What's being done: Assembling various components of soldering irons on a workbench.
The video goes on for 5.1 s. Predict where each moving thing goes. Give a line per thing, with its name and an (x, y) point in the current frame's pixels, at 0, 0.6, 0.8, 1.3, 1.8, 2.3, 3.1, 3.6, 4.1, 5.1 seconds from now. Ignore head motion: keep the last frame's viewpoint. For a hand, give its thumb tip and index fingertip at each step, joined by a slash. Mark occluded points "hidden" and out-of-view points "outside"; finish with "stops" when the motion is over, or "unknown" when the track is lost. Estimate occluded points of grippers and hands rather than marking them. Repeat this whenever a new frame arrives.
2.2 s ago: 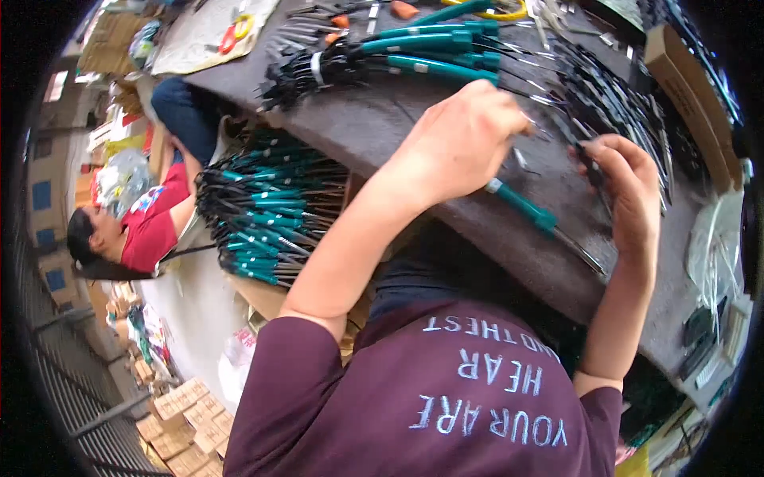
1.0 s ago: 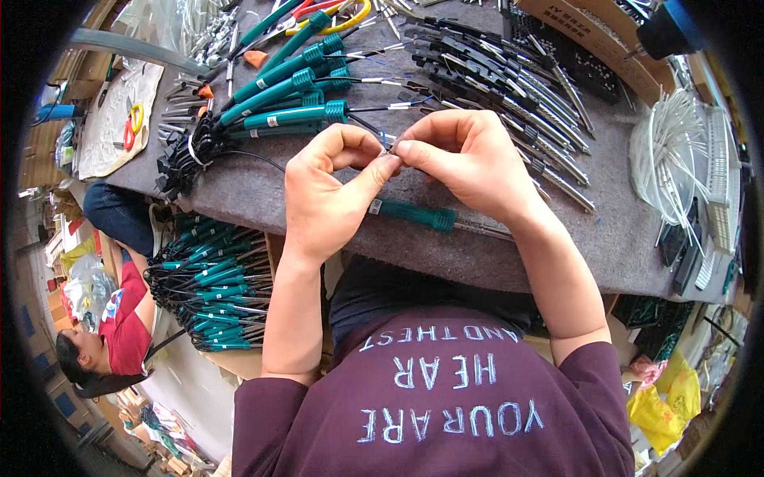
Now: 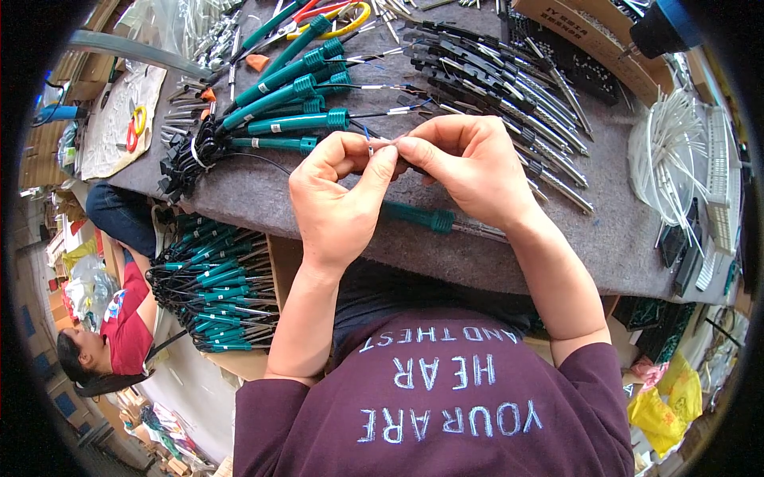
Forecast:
metal heating element with black bracket: (413, 166) (412, 156) (418, 155) (432, 160) (435, 155) (443, 161) (445, 160) (438, 160) (446, 155) (447, 166)
left hand: (390, 152)/(387, 150) (388, 157)/(382, 160) (384, 162)/(381, 166) (387, 155)/(384, 153) (389, 158)/(384, 159) (391, 154)/(386, 154) (392, 164)/(395, 157) (397, 165)/(393, 165) (389, 164)/(377, 152) (392, 171)/(386, 169)
right hand: (406, 147)/(401, 155) (402, 167)/(411, 154) (403, 166)/(402, 153) (404, 160)/(406, 145) (408, 156)/(413, 146) (407, 165)/(411, 151) (413, 165)/(420, 160) (414, 171)/(418, 164) (421, 165)/(424, 160) (420, 179)/(413, 168)

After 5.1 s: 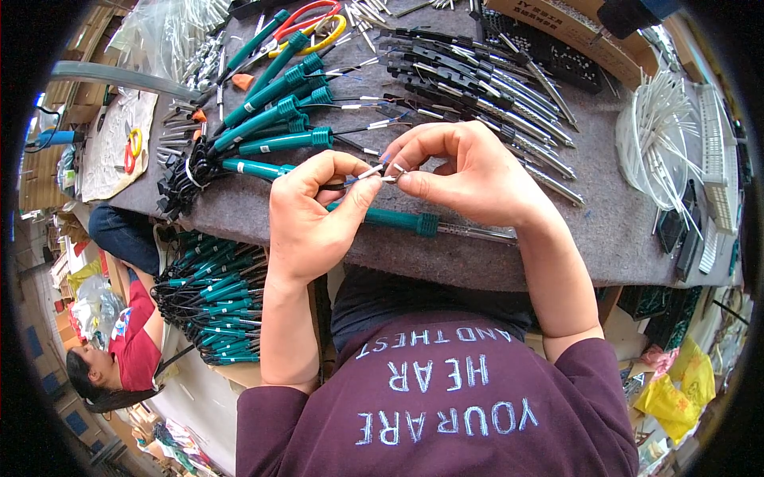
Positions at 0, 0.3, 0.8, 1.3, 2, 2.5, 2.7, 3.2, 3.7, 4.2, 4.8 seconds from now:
metal heating element with black bracket: (427, 169) (428, 173) (426, 187) (421, 172) (418, 162) (420, 163) (417, 168) (416, 166) (421, 168) stops
left hand: (374, 179)/(369, 177) (381, 177)/(372, 180) (365, 169)/(364, 169) (366, 178)/(363, 181) (366, 167)/(359, 169) (367, 164)/(360, 165) (369, 166)/(361, 165) (370, 167)/(364, 168) (375, 167)/(368, 162) (370, 167)/(365, 166) (377, 181)/(373, 174)
right hand: (402, 185)/(395, 174) (408, 186)/(395, 174) (395, 169)/(391, 168) (390, 173)/(389, 167) (391, 170)/(391, 153) (391, 170)/(391, 159) (391, 180)/(393, 166) (392, 167)/(391, 154) (396, 175)/(400, 161) (394, 178)/(393, 158) (390, 185)/(390, 176)

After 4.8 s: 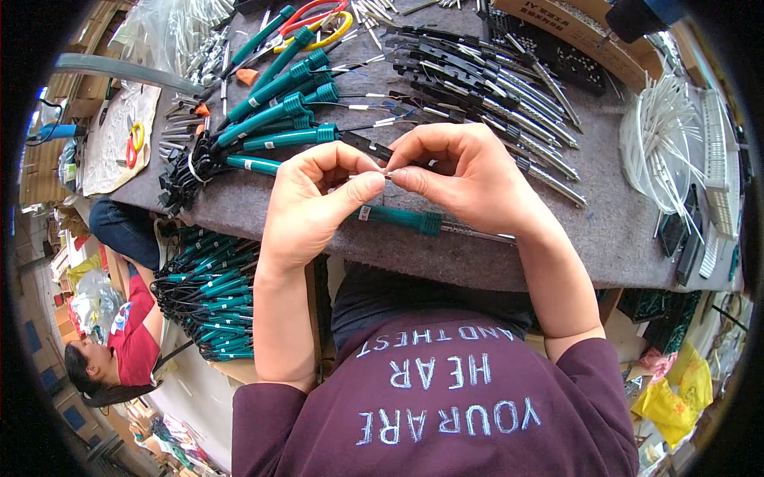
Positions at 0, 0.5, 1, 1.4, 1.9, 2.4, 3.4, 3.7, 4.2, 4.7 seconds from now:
metal heating element with black bracket: (427, 168) (433, 160) (435, 169) (433, 181) (435, 184) (434, 185) (443, 187) (444, 184) (447, 185) (445, 194)
teal soldering iron handle with cord: (265, 166) (267, 164) (269, 166) (268, 170) (269, 169) (261, 169) (256, 170) (255, 169) (249, 168) (246, 161)
left hand: (381, 178)/(377, 171) (384, 173)/(376, 165) (388, 173)/(381, 164) (381, 170)/(374, 171) (385, 175)/(377, 169) (370, 173)/(363, 172) (373, 170)/(371, 164) (378, 170)/(373, 163) (369, 178)/(364, 168) (364, 185)/(363, 191)
right hand: (395, 182)/(394, 173) (403, 167)/(402, 164) (403, 174)/(399, 170) (403, 174)/(397, 176) (403, 173)/(399, 175) (410, 173)/(397, 154) (405, 190)/(397, 180) (401, 186)/(398, 179) (403, 183)/(404, 177) (402, 211)/(400, 203)

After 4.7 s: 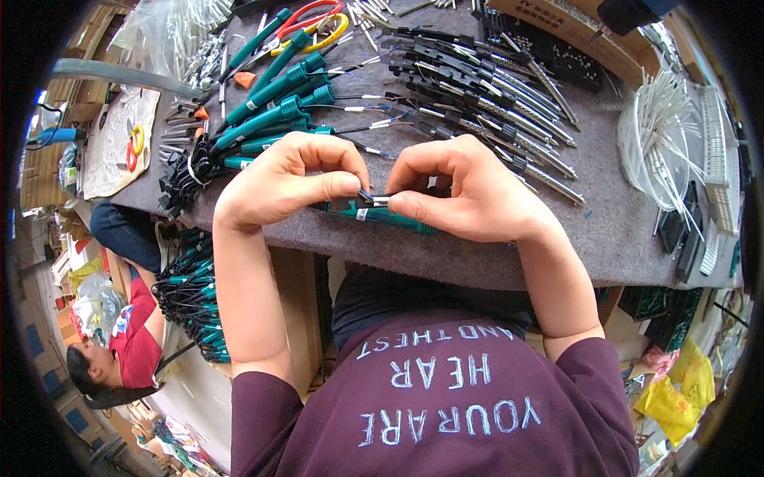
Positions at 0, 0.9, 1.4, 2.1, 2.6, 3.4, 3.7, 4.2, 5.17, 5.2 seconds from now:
metal heating element with black bracket: (442, 193) (438, 179) (443, 176) (475, 198) (473, 199) (469, 219) stops
teal soldering iron handle with cord: (245, 163) (246, 162) (275, 158) (405, 185) (410, 185) (412, 199) stops
metal heating element with black bracket: (521, 165) (521, 165) (521, 165) (521, 165) (521, 165) (481, 155) (485, 151) (452, 169) (431, 153) (431, 153)
left hand: (362, 186)/(361, 191) (358, 171)/(351, 170) (281, 171)/(283, 146) (418, 200)/(416, 179) (418, 200)/(419, 180) (406, 140)/(410, 118) (403, 126)/(417, 77) (392, 163)/(390, 146) (379, 155)/(387, 140) (376, 152)/(382, 138)
right hand: (399, 210)/(397, 203) (405, 177)/(411, 169) (416, 167)/(422, 176) (480, 205)/(477, 194) (478, 203)/(475, 196) (473, 158)/(485, 149) (492, 159)/(500, 152) (426, 177)/(426, 147) (402, 158)/(394, 145) (402, 159)/(394, 147)

